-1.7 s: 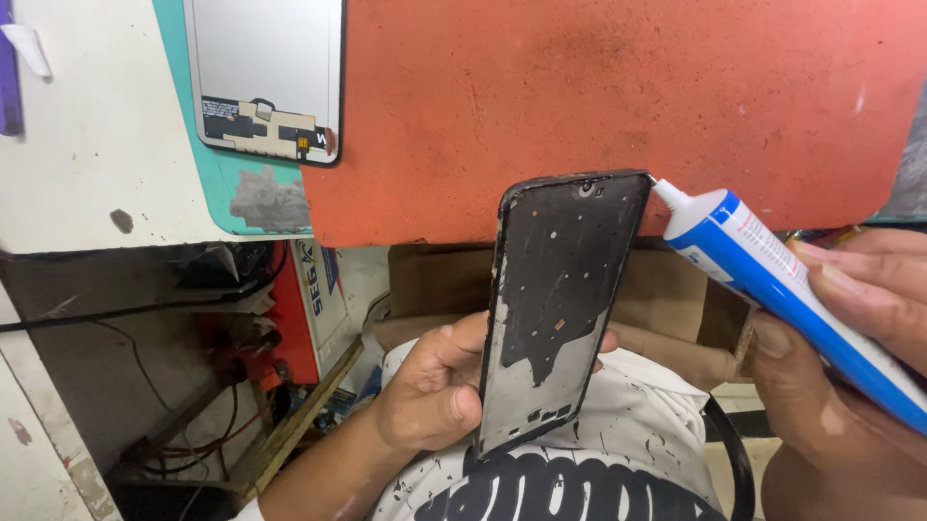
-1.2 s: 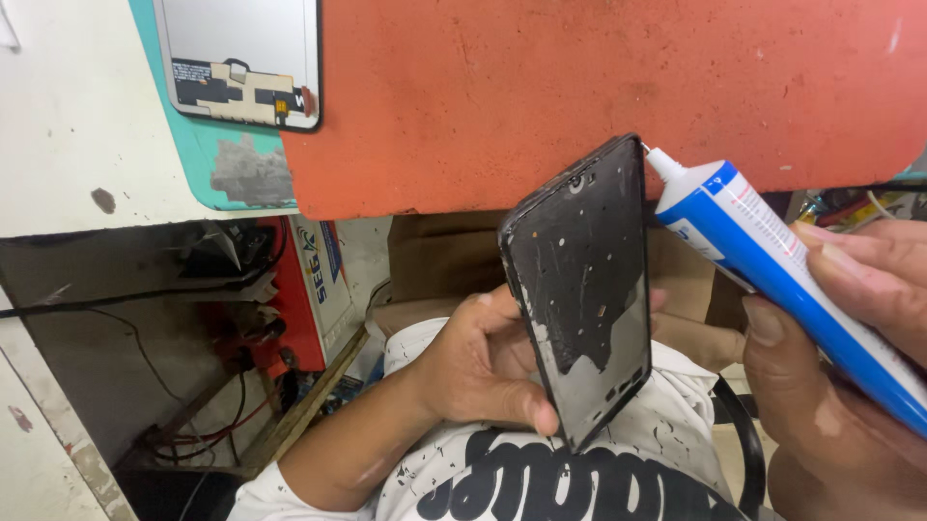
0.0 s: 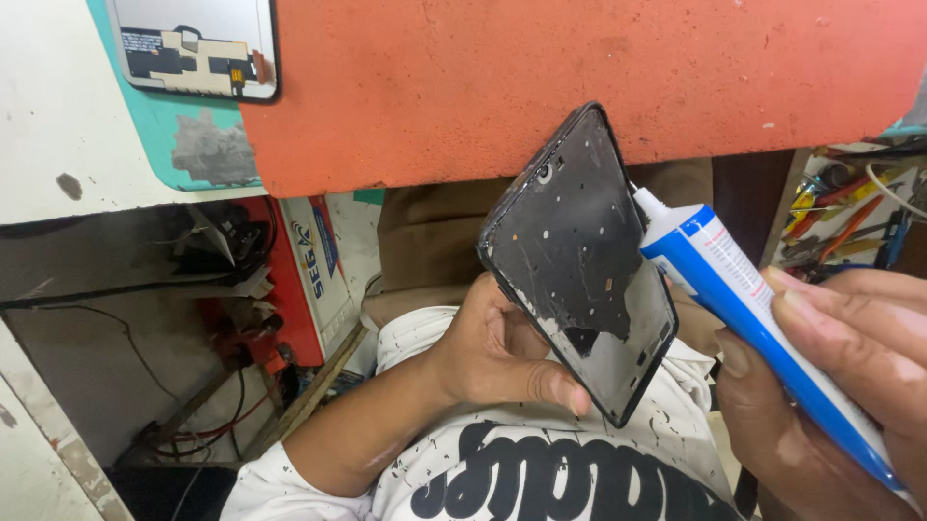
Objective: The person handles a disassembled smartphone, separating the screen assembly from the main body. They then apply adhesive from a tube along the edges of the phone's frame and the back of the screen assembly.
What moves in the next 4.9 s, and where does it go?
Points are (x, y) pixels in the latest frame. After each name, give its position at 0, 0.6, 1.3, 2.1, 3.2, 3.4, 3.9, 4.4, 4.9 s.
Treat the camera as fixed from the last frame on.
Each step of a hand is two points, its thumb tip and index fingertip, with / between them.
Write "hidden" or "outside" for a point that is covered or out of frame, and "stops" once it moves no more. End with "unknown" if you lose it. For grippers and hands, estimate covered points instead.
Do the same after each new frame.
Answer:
black and gray phone frame: (584, 275) (584, 266) (574, 266) (568, 266) (480, 240) (486, 223) (491, 216) stops
blue and white adhesive tube: (753, 329) (756, 356) (743, 385) (745, 412) (895, 317) (873, 280) (789, 230) (780, 219) (776, 226)
left hand: (578, 403)/(594, 307) (580, 400)/(598, 306) (589, 405)/(602, 240) (585, 403)/(589, 229) (566, 297)/(462, 169) (570, 283)/(456, 147) (568, 282)/(475, 140) (573, 285)/(481, 143) (572, 286)/(483, 143)
right hand: (735, 341)/(803, 331) (732, 367)/(802, 343) (728, 400)/(765, 362) (730, 416)/(772, 389) outside/(901, 347) (904, 344)/(909, 288) (785, 245)/(872, 218) (767, 237)/(853, 210) (760, 243)/(845, 219)

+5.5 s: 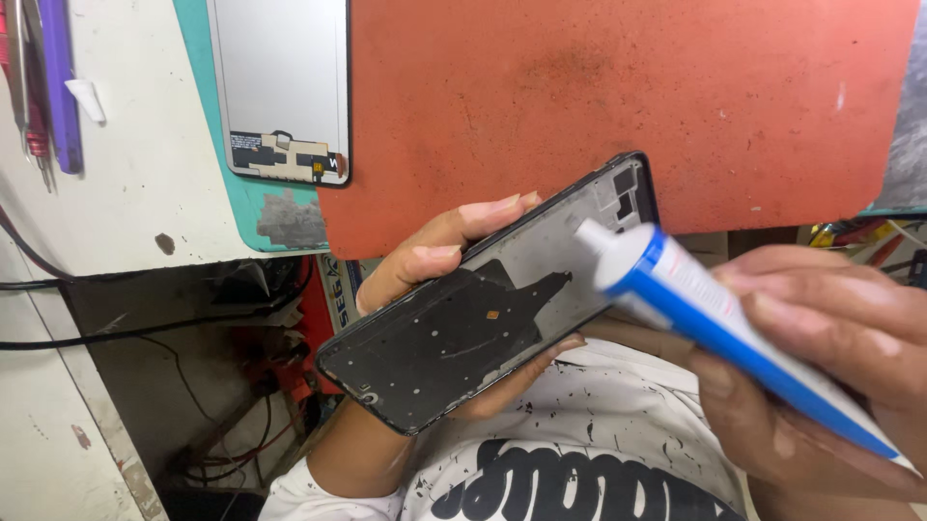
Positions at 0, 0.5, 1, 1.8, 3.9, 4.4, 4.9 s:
black and gray phone frame: (490, 297) (472, 285) (441, 258) outside outside stops
blue and white adhesive tube: (724, 330) outside outside outside hidden hidden (786, 313)
left hand: (561, 348)/(480, 235) (562, 347)/(459, 218) (448, 395)/(419, 209) outside (153, 360)/(150, 350) outside outside
right hand: (708, 336)/(784, 307) outside outside outside unknown

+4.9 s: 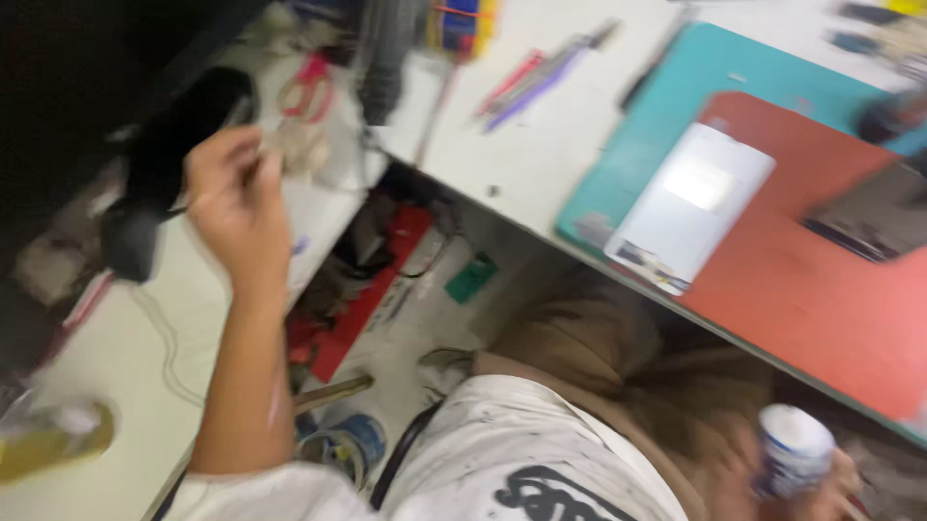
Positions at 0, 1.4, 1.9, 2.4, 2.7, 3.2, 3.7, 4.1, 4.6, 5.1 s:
blue and white adhesive tube: (792, 453) (658, 447) (672, 461) (718, 438) (767, 456) (807, 496) (810, 494) (814, 491) (871, 513) (883, 520)
silver-backed phone screen assembly: (690, 207) (690, 207) (690, 207) (690, 207) (690, 207) (690, 207) (678, 223) (676, 228) (726, 240) (641, 305)
crumpled beige rag: (297, 148) (600, 383) (492, 276) (234, 164) (246, 150) stops
left hand: (282, 163)/(272, 147) (610, 390)/(596, 375) (498, 269)/(500, 275) (230, 207)/(212, 170) (470, 186)/(479, 176) (674, 229)/(665, 119) (670, 213)/(669, 125) (667, 169)/(649, 123) (614, 180)/(620, 166) (588, 349)/(582, 296)
right hand: (776, 444)/(770, 408) (649, 473)/(665, 456) (661, 484)/(681, 470) (762, 476)/(745, 429) (815, 502)/(796, 466) outside outside/(851, 518) outside/(849, 519) outside outside

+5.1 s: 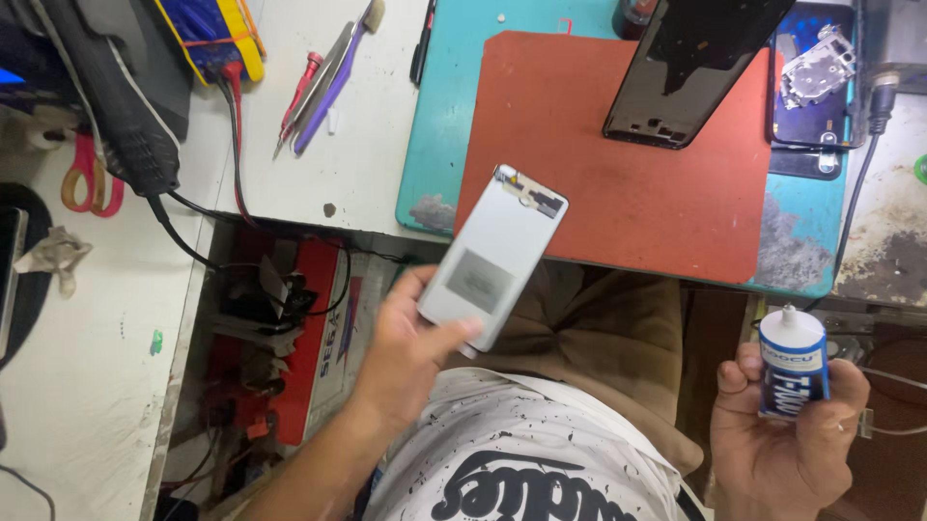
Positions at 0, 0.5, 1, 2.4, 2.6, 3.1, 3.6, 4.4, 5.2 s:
blue and white adhesive tube: (794, 365) (794, 378) (669, 310) (691, 300) (671, 302) (647, 301) (642, 303) (648, 307) (642, 311)
silver-backed phone screen assembly: (492, 259) (554, 268) (564, 258) (566, 249) (576, 257) (584, 251) (584, 252) stops
left hand: (473, 317)/(459, 264) (548, 301)/(535, 295) (555, 286)/(518, 288) (558, 276)/(530, 257) (566, 285)/(538, 265) stops
right hand: (836, 419)/(819, 394) (832, 425)/(808, 384) (652, 327)/(697, 296) (676, 317)/(711, 294) (654, 318)/(694, 293) (625, 313)/(673, 287) (623, 313)/(669, 280) (632, 319)/(679, 300) (630, 318)/(660, 289)

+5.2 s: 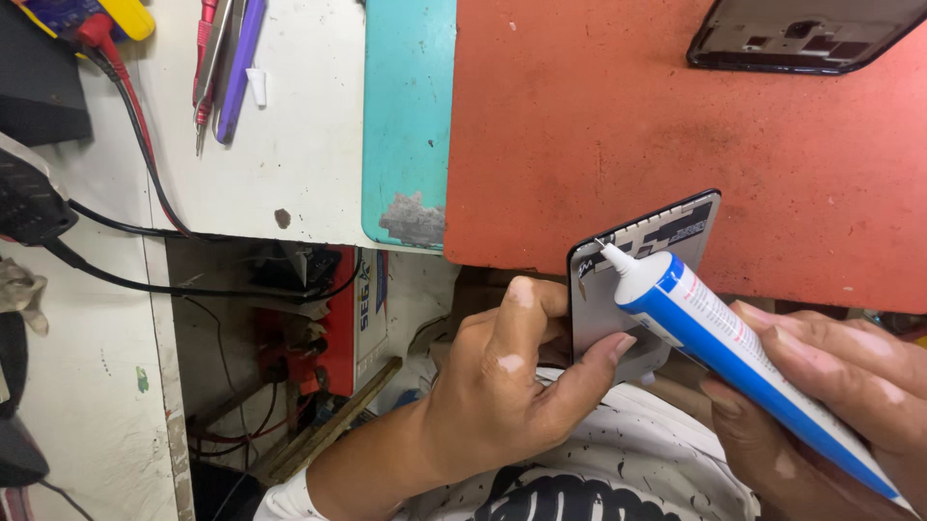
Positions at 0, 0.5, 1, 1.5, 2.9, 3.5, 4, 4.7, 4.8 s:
blue and white adhesive tube: (739, 362) (751, 357) (750, 360) (758, 354) (789, 346) (802, 342) (819, 334) (854, 335) (903, 327)
silver-backed phone screen assembly: (637, 289) (638, 289) (635, 291) (634, 290) (629, 296) (633, 294) (626, 295) (602, 308) (556, 287)
left hand: (621, 345)/(581, 308) (621, 346)/(576, 308) (620, 346)/(575, 311) (619, 343)/(578, 307) (613, 348)/(570, 313) (614, 340)/(539, 264) (615, 341)/(555, 273) (597, 353)/(558, 294) (570, 344)/(538, 254)
right hand: (719, 367)/(774, 333) (728, 366)/(801, 354) (726, 360)/(788, 341) (735, 357)/(798, 344) (779, 354)/(848, 343) (798, 335)/(847, 305) (797, 346)/(858, 311) (842, 365)/outside (907, 377)/outside

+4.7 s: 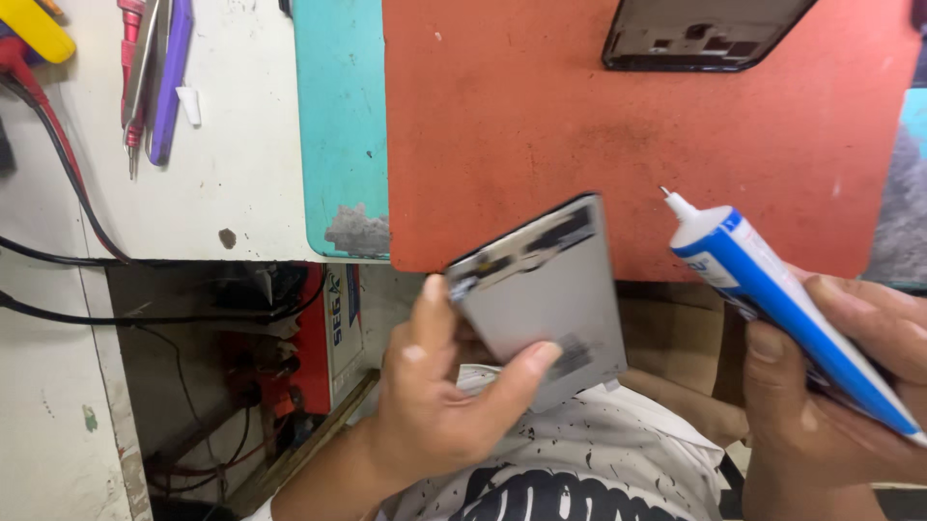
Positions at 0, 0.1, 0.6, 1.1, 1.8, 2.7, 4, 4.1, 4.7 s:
blue and white adhesive tube: (782, 310) (823, 299) (876, 311) (802, 334) (670, 278) (708, 264) (738, 288) (744, 293) (797, 290)
silver-backed phone screen assembly: (547, 304) (498, 287) (482, 182) (573, 221) (524, 209) (529, 220) (531, 227) (536, 226) (568, 225)
left hand: (546, 349)/(504, 294) (516, 342)/(478, 256) (385, 202)/(380, 134) (489, 217)/(458, 200) (482, 229)/(449, 235) (488, 234)/(452, 234) (485, 240)/(447, 234) (486, 241)/(450, 233) (495, 230)/(458, 222)
right hand: (773, 339)/(845, 304) (828, 346)/(873, 302) outside (782, 385)/(868, 319) (657, 306)/(717, 284) (695, 294)/(756, 243) (722, 296)/(773, 256) (730, 297)/(781, 259) (786, 325)/(841, 305)

